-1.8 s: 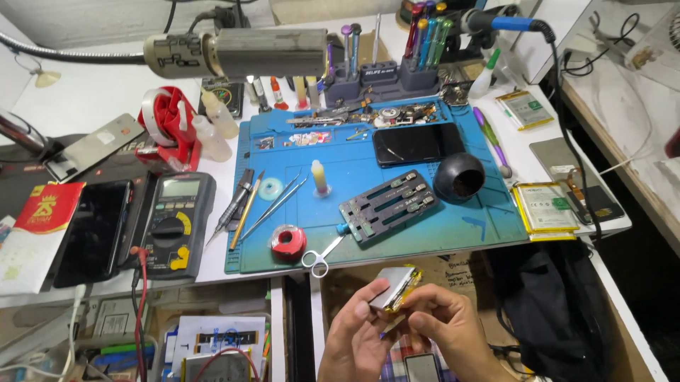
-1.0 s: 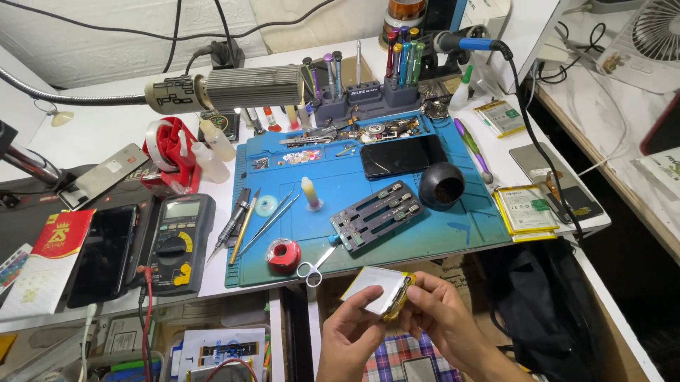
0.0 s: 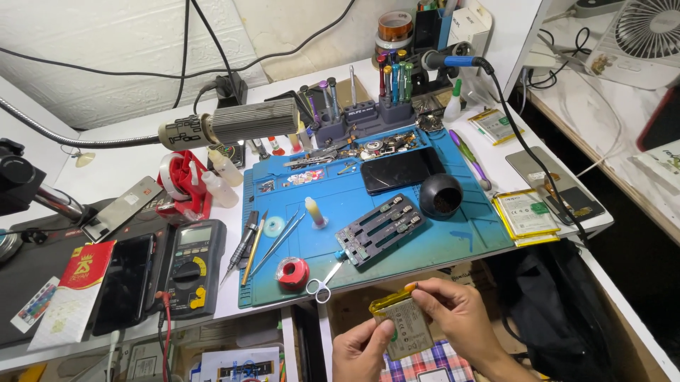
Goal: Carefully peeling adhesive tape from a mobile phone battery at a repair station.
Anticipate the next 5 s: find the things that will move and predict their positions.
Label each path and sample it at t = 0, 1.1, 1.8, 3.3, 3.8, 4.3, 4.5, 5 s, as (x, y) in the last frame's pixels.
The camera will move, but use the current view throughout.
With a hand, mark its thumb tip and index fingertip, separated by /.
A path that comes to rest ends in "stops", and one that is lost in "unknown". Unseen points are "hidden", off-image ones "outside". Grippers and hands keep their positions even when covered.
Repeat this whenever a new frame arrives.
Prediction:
silver phone battery with yellow tape: (403, 324) (394, 328) (383, 325) (394, 330) (395, 323) stops
left hand: (391, 322)/(400, 314) (386, 322)/(392, 319) (358, 312)/(391, 316) (375, 337)/(369, 328) (381, 336)/(371, 331) (367, 328)/(360, 316) (378, 331)/(372, 319) (385, 327)/(385, 319)
right hand: (416, 293)/(407, 292) (400, 308)/(403, 302) (402, 325)/(393, 309) (416, 329)/(411, 309) (416, 323)/(410, 304) (418, 321)/(411, 309) (420, 317)/(411, 305) (412, 316)/(407, 299)

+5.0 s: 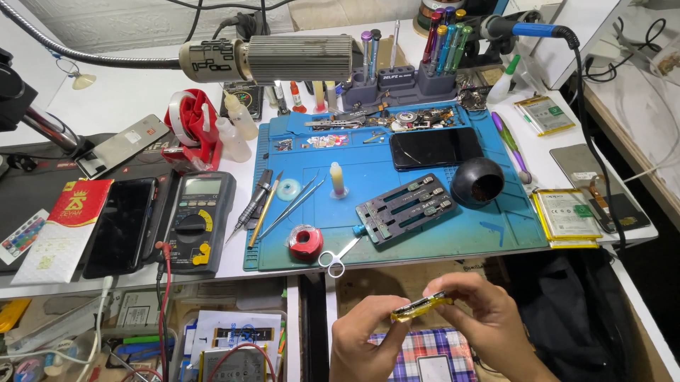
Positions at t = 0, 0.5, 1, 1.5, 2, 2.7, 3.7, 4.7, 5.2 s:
silver phone battery with yellow tape: (421, 308) (402, 294) (425, 305) (425, 302) (429, 301) (421, 323) (429, 316) (428, 314) (435, 310)
left hand: (410, 314)/(413, 306) (394, 305)/(396, 300) (420, 316)/(417, 308) (426, 317)/(424, 305) (433, 323)/(427, 308) (419, 322)/(425, 335) (421, 330)/(426, 323) (412, 323)/(423, 318) (423, 337)/(424, 317)
right hand: (437, 305)/(433, 286) (421, 313)/(421, 325) (425, 309)/(432, 321) (423, 307)/(437, 323) (429, 305)/(428, 312) (421, 324)/(428, 335) (429, 320)/(441, 332) (428, 317)/(435, 324) (439, 321)/(444, 321)

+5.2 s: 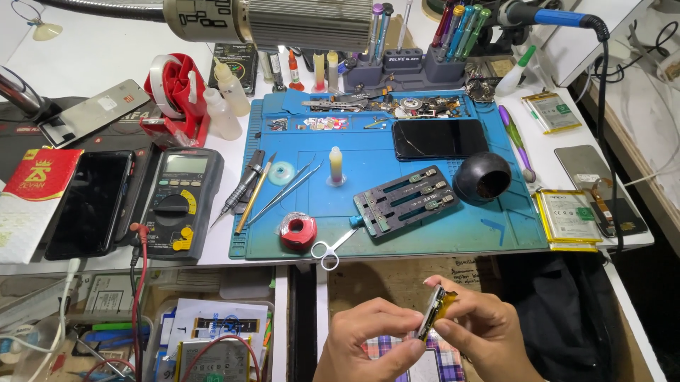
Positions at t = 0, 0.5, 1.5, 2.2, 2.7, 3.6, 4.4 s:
silver phone battery with yellow tape: (435, 312) (431, 313) (407, 299) (412, 299) stops
left hand: (424, 342)/(425, 320) (412, 326)/(421, 318) (404, 321)/(399, 274) (402, 305)/(414, 292) (401, 301)/(421, 301) (399, 303)/(417, 302) (392, 299)/(423, 298)
right hand: (437, 322)/(442, 323) (432, 319)/(436, 316) (413, 323)/(414, 329) (411, 320)/(408, 320) (410, 318)/(408, 320) (407, 322)/(413, 330) (411, 316)/(415, 322)

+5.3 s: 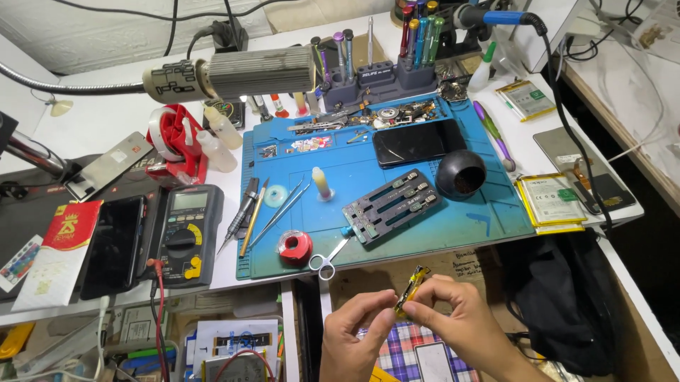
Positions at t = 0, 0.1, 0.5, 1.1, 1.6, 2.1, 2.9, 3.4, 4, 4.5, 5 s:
silver phone battery with yellow tape: (411, 291) (412, 290) (409, 292) (403, 296) (403, 299) (404, 299) (417, 305) (418, 299) (418, 297) (406, 302) (406, 305)
left hand: (392, 311)/(396, 294) (395, 311)/(398, 300) (389, 308)/(392, 312) (385, 313)/(388, 321) (387, 312)/(389, 322) (389, 312)/(393, 321) (395, 327)/(399, 325) (394, 319)/(403, 314) (397, 320)/(402, 315) (412, 329)/(411, 335) (414, 341)/(414, 334)
right hand: (404, 304)/(409, 314) (404, 306)/(409, 317) (400, 312)/(413, 323) (395, 314)/(411, 326) (394, 314)/(408, 328) (397, 316)/(408, 330) (413, 325)/(418, 330) (418, 315)/(423, 322) (416, 312)/(421, 320) (440, 325)/(428, 321) (442, 330)/(419, 304)

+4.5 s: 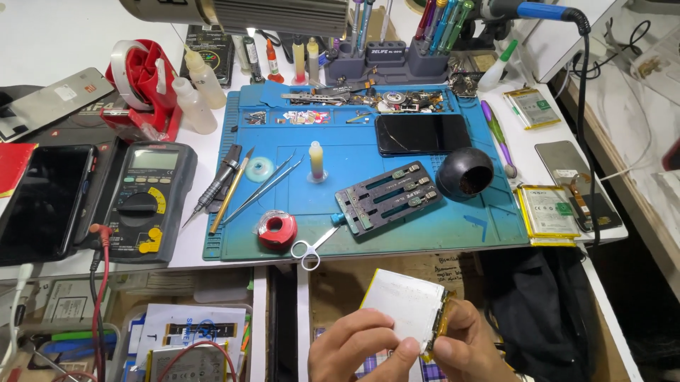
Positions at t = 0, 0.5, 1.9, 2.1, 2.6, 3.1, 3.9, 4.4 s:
silver phone battery with yellow tape: (405, 308) (402, 310) (402, 348) (402, 350) (408, 350) (406, 356) stops
left hand: (414, 340)/(417, 349) (415, 353)/(419, 348) (370, 308)/(374, 322) (372, 308)/(377, 323) (382, 313)/(385, 316) (379, 315)/(384, 336) (378, 320)/(375, 334) (378, 324)/(374, 339)
right hand: (438, 335)/(421, 328) (436, 339)/(411, 308) (388, 336)/(389, 346) (388, 336)/(379, 342) (390, 336)/(387, 348) (388, 345)/(394, 358) (387, 349)/(381, 358) (386, 352)/(381, 361)

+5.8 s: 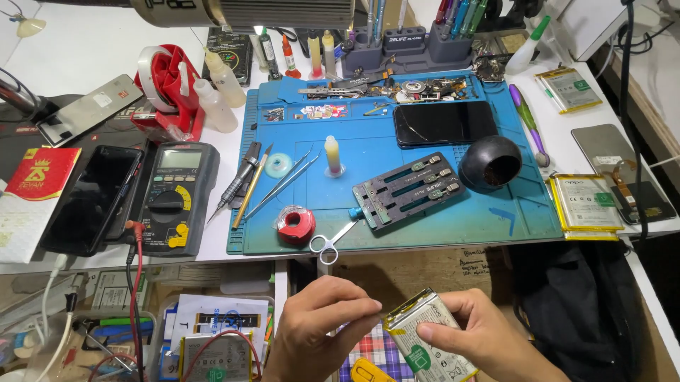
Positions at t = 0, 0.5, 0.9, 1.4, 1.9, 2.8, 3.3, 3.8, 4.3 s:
left hand: (379, 312)/(378, 306) (389, 318)/(381, 321) (393, 325)/(389, 322) (398, 329)/(393, 322) (393, 323)/(392, 323) (389, 314)/(390, 304) (388, 297)/(384, 313) (383, 303)/(387, 310) (396, 307)/(393, 306)

